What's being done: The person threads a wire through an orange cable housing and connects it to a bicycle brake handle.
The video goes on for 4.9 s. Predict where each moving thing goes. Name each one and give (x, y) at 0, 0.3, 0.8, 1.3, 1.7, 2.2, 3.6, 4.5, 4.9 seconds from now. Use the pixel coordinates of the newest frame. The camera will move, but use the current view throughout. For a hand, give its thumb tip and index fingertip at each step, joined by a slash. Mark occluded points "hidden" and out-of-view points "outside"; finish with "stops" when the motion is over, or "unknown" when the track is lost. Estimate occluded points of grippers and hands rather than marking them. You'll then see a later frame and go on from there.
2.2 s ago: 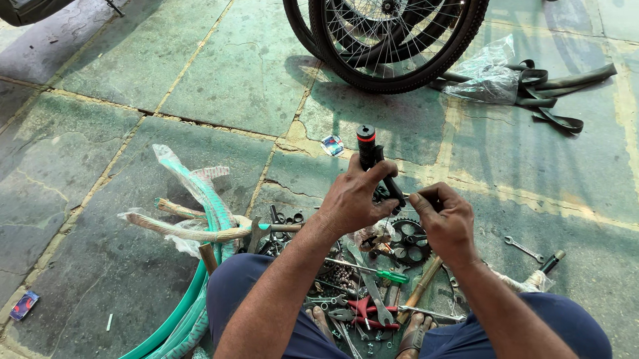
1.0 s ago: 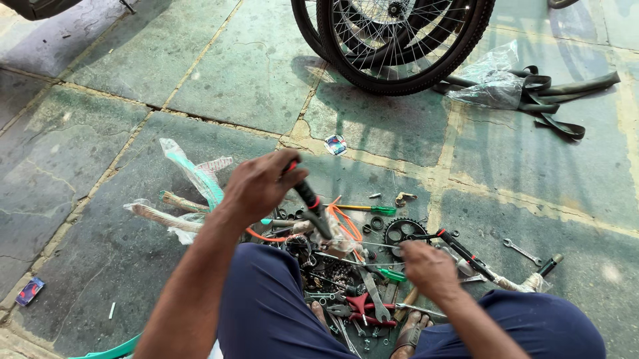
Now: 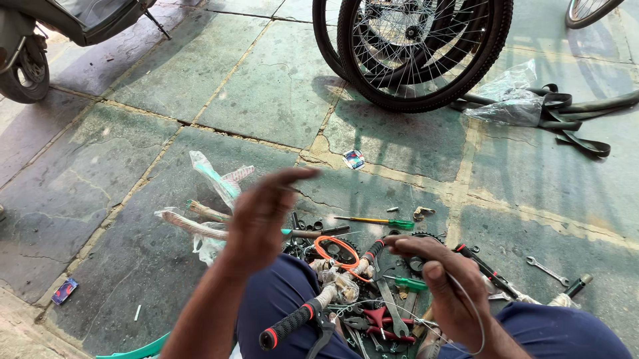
thin steel brake wire: (461, 289) (451, 228) (441, 256) (382, 284) (420, 242) (418, 241) (398, 230) (455, 233) (457, 261)
orange cable housing: hidden hidden hidden (323, 245) hidden hidden (243, 212) (319, 165) (356, 185)
left hand: (287, 196)/(300, 179) (353, 247)/(357, 242) (343, 245)/(343, 218) (340, 263)/(344, 250) (333, 244)/(336, 234) (332, 249)/(333, 241) (333, 213)/(349, 203) (433, 223)/(445, 209) (432, 248)/(461, 252)
right hand: (440, 263)/(408, 240) (555, 261)/(507, 235) (478, 268)/(438, 250) (358, 268)/(353, 253) (402, 243)/(401, 235) (399, 243)/(398, 235) (418, 244)/(410, 235) (475, 246)/(470, 242) (489, 253)/(460, 259)

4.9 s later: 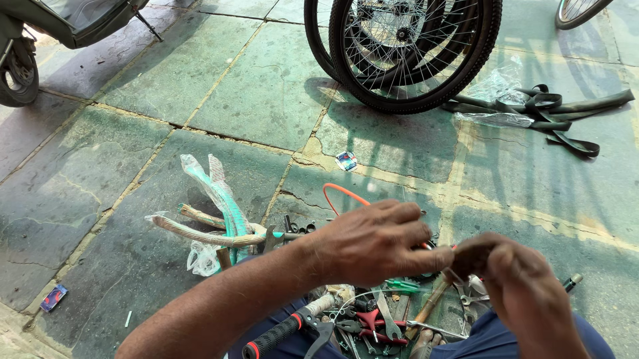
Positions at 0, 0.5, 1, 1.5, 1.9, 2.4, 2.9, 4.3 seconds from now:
thin steel brake wire: (449, 269) (427, 262) (412, 257) (396, 260) (385, 264) (398, 263) (383, 262) (501, 227)
orange cable housing: (347, 192) (462, 157) (504, 211) (502, 212) (468, 193) (485, 198) (462, 208) (390, 236)
left hand: (423, 257)/(452, 261) (423, 284)/(441, 273) (405, 276)/(409, 286) (391, 271)/(394, 274) (388, 276)/(390, 273) (393, 281)/(394, 297) (384, 278)/(384, 290) (336, 354)/(326, 322)
right hand: (481, 262)/(453, 268) (472, 241)/(458, 228) (443, 222)/(444, 222) (430, 233)/(427, 230) (413, 236)/(410, 233) (427, 229)/(425, 229) (405, 234)/(403, 235) (336, 295)/(339, 291)

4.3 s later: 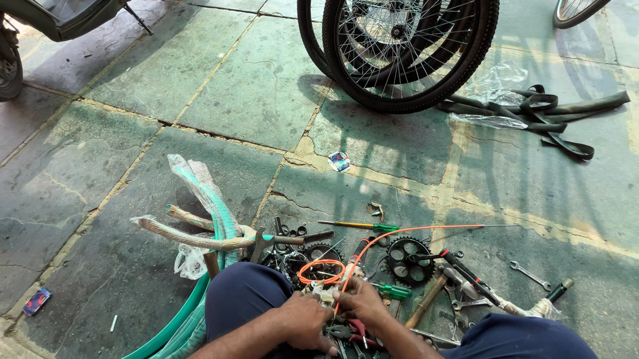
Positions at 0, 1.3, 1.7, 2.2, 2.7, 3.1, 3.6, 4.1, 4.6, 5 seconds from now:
thin steel brake wire: (499, 225) (484, 209) (502, 205) outside hidden hidden hidden hidden hidden hidden
orange cable housing: (387, 234) (394, 249) (412, 258) (436, 255) (372, 291) (366, 285) (368, 288) (365, 302) (366, 301) (362, 297)
left hand: (333, 353)/(323, 321) (362, 302)/(352, 289) (369, 289)/(369, 291) (345, 271)/(346, 282) (358, 268)/(359, 289) (349, 264)/(349, 287) (360, 273)/(352, 292) (355, 271)/(347, 288) (356, 272)/(347, 287) (351, 271)/(346, 292)
right hand: (333, 294)/(336, 289) (330, 328)/(332, 327) (396, 272)/(392, 259) (501, 277)/(497, 276) (372, 270)/(376, 260) (365, 308)/(366, 289) (365, 287)/(365, 281) (375, 301)/(367, 282) (377, 280)/(374, 277) (394, 265)/(399, 260)

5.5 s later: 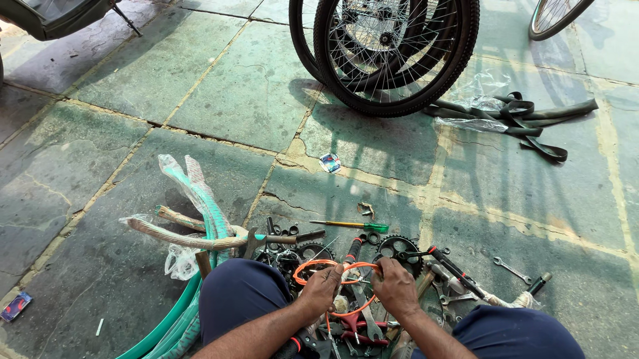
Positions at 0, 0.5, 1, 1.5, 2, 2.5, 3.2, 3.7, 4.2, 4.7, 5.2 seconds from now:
handlebar with black-red grips, brake levers and orange cable: (336, 301) (336, 301) (334, 305) (337, 296) (245, 216) (68, 338) outside (143, 344) (176, 334) stops
orange cable housing: (353, 289) (352, 301) (351, 315) (342, 312) (257, 201) (67, 308) outside (140, 346) (156, 343) stops
wrapped handlebar with black-red grips: (500, 301) (500, 301) (500, 301) (500, 301) (500, 301) (500, 301) (491, 298) (497, 284) (360, 251) (356, 248) (356, 248)
left hand: (340, 264)/(340, 286) (332, 279)/(325, 287) (343, 314)/(323, 289) (330, 315)/(331, 277) (243, 220)/(215, 186) (68, 315)/(22, 350) outside (89, 336)/(63, 344) (157, 314)/(146, 314) (173, 296)/(169, 294) (258, 205)/(253, 197)
right hand: (369, 272)/(379, 267) (372, 291)/(370, 282) (363, 298)/(371, 287) (382, 269)/(391, 263) (409, 248)/(417, 245) (443, 245)/(455, 243) (426, 290)/(434, 266) (447, 252)/(447, 232) (297, 287)/(297, 289) (361, 265)/(363, 242) outside/(496, 358)

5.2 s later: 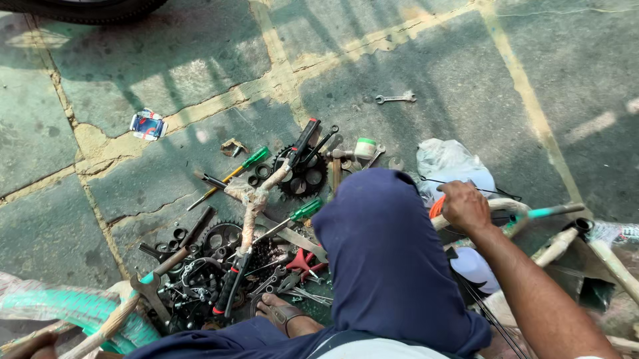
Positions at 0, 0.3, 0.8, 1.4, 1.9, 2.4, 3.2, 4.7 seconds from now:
bundle of orange brake cables: (437, 207) (446, 197) (462, 178) (321, 238) (314, 215) (314, 257) (256, 244) (305, 253)
left hand: (99, 320)/(80, 320) (177, 276)/(164, 268) (212, 312)/(199, 300) (284, 282)/(251, 262) (259, 248)/(241, 234) (315, 250)/(306, 245) (281, 251)/(235, 218) (268, 237)/(288, 242)
right hand: (447, 194)/(438, 189) (452, 216)/(451, 199) (465, 179)/(474, 170) (336, 222)/(332, 215) (340, 199)/(332, 204) (315, 260)/(307, 264) (314, 256)/(302, 239) (314, 233)/(313, 218)

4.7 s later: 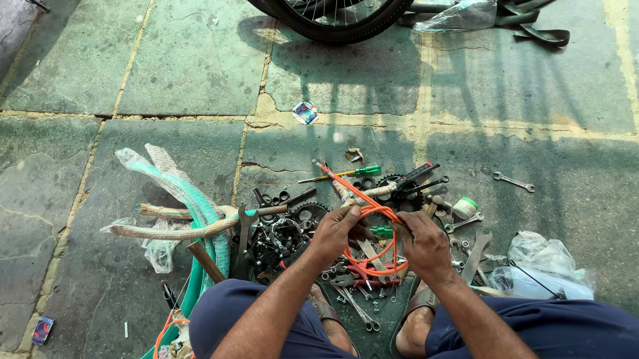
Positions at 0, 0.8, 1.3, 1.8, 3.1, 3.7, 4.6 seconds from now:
bundle of orange brake cables: (375, 237) (347, 200) (389, 209) (386, 219) (380, 202) (378, 216) (386, 222)
left hand: (355, 207)/(365, 222) (288, 179)/(297, 176) (352, 203)/(359, 201) (349, 200)/(360, 208) (345, 196)/(356, 202) (359, 200)/(366, 198) (374, 211)/(379, 223)
right hand: (393, 226)/(397, 215) (471, 209)/(474, 206) (459, 201)/(467, 195) (448, 206)/(442, 196) (412, 211)/(416, 203) (387, 228)/(392, 220) (377, 245)/(374, 217)

